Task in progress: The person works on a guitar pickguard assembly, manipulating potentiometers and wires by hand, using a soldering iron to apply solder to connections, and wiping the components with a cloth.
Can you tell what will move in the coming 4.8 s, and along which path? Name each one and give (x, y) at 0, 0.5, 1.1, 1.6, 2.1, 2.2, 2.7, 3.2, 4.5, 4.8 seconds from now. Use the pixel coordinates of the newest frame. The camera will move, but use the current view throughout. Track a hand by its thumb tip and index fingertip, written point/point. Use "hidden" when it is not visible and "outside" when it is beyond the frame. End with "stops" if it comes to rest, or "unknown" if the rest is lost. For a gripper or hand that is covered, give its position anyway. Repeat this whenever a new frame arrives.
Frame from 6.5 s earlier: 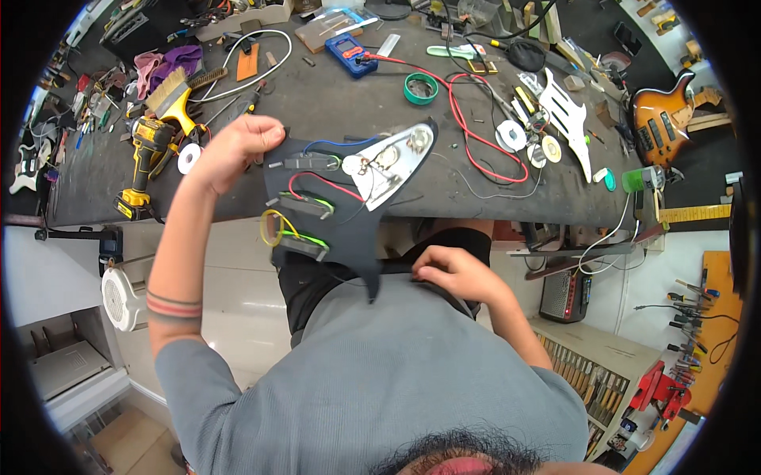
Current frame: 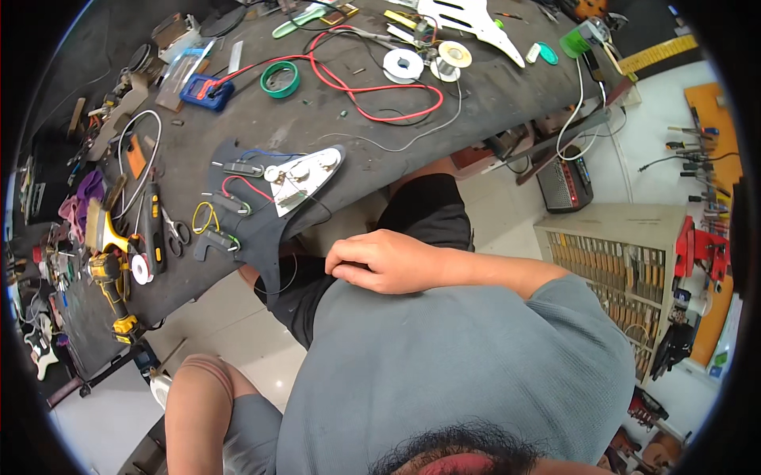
right hand: (345, 274)/(341, 270) (335, 266)/(328, 260) (335, 299)/(330, 296) (334, 305)/(329, 302) (285, 389)/(245, 402) (288, 415)/(249, 431) (358, 425)/(328, 429) (632, 364)/(602, 416) (337, 195)/(323, 180) (335, 195)/(317, 180)

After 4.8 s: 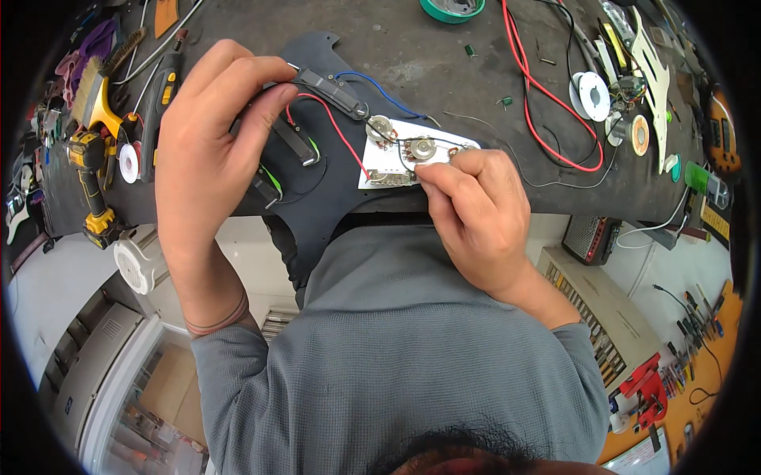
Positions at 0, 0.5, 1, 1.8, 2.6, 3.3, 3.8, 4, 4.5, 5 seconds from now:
black wired guitar pickguard: (337, 157) (351, 141) (350, 123) (347, 148) (352, 126) (352, 135) stops
left hand: (287, 93)/(287, 76) (339, 198)/(377, 168) (363, 194)/(381, 158) (303, 194)/(315, 179) (366, 211)/(394, 197) (353, 209)/(381, 193) (353, 212)/(375, 199) (352, 215)/(375, 203) (361, 195)/(369, 176) (349, 181)/(352, 172)
right hand: (432, 184)/(429, 167) (430, 182)/(423, 163) (443, 188)/(438, 172) (449, 193)/(441, 179) (439, 175)/(444, 168) (446, 185)/(448, 179) (440, 201)/(447, 184) (439, 197)/(448, 181) (425, 170)/(426, 162) (370, 239)/(359, 222)

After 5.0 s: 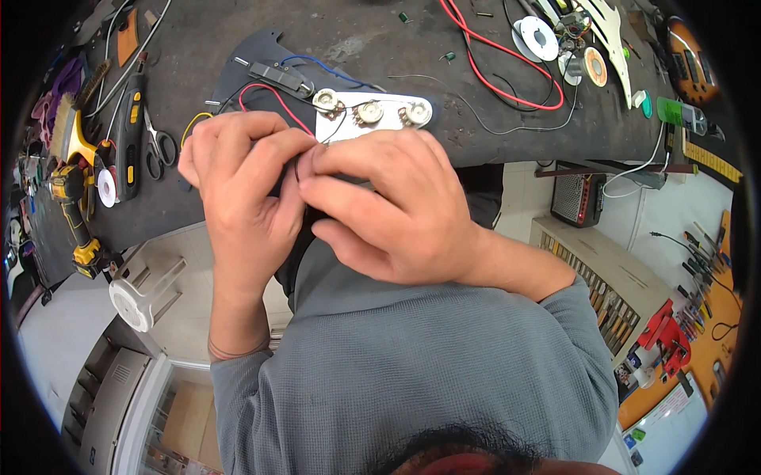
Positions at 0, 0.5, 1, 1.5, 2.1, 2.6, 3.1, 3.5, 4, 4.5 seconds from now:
black wired guitar pickguard: (300, 114) (303, 125) (321, 116) (321, 116) (321, 116) (309, 109) (303, 113) (301, 120) (326, 109) (395, 134)
small green capacitor: (448, 56) (451, 79) (453, 108) (454, 145) (443, 150) (412, 118) (403, 120) hidden hidden hidden
left hand: (307, 157)/(306, 144) (272, 194)/(300, 169) (307, 149)/(320, 130) (412, 139)/(431, 129) (405, 167)/(424, 161) (367, 161)/(374, 152) (358, 165)/(366, 154) (353, 167)/(359, 157) (369, 126)/(372, 101) (374, 121)/(374, 107)
right hand: (336, 211)/(315, 186) (460, 66)/(455, 53) (463, 63)/(467, 56) (464, 140)/(462, 103) (445, 150)/(436, 133) (421, 99)/(424, 92) (420, 109)/(423, 100) (412, 113)/(410, 100) (410, 103)/(413, 98) (420, 115)/(403, 106)

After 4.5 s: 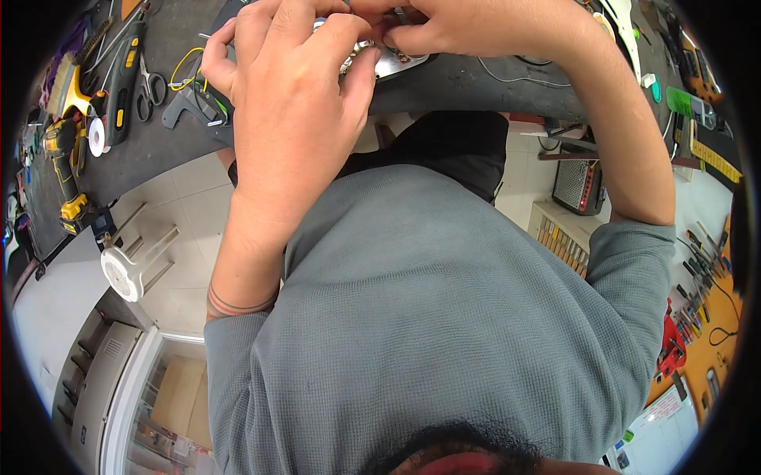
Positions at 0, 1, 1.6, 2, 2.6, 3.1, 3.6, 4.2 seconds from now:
black wired guitar pickguard: (386, 65) (384, 65) (393, 69) (392, 70) (392, 71) (392, 71) (392, 70) (282, 78)
left hand: (365, 52)/(364, 36) (379, 60)/(368, 57) (380, 60)/(368, 60) (377, 63)/(369, 60) (378, 62)/(369, 61) (379, 61)/(370, 59) (378, 62)/(367, 60) (390, 205)/(391, 194)
right hand: (412, 40)/(396, 37) (421, 47)/(404, 40) (416, 47)/(405, 42) (416, 49)/(402, 35) (416, 51)/(396, 37) (421, 50)/(403, 41) (425, 52)/(402, 46) (465, 21)/(443, 6)

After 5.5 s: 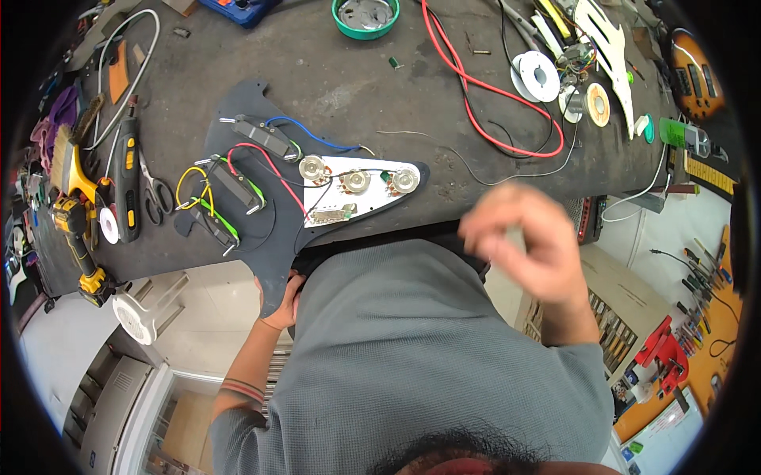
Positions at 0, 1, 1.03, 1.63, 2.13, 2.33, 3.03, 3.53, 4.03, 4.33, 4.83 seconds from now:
black wired guitar pickguard: (285, 190) (388, 16) (388, 14) outside (303, 33) (210, 75) (279, 186) (296, 144) (290, 167) (288, 164) (293, 159)
left hand: (300, 293)/(301, 278) (216, 195)/(66, 100) (276, 105)/outside (361, 67)/(340, 41) (296, 156)/(258, 153) (277, 189)/(245, 186) (192, 231)/(193, 200) (203, 165)/(204, 144) (244, 248)/(213, 215) (257, 246)/(226, 218) (261, 244)/(228, 227)
right hand: (476, 243)/(462, 228) (437, 129)/(443, 127) (437, 129)/(442, 128) (436, 49)/(427, 43) (343, 91)/(364, 92) (292, 176)/(321, 168) (345, 268)/(323, 261) (454, 211)/(455, 204) (432, 225)/(439, 207) (428, 217)/(439, 198) (456, 200)/(457, 191)

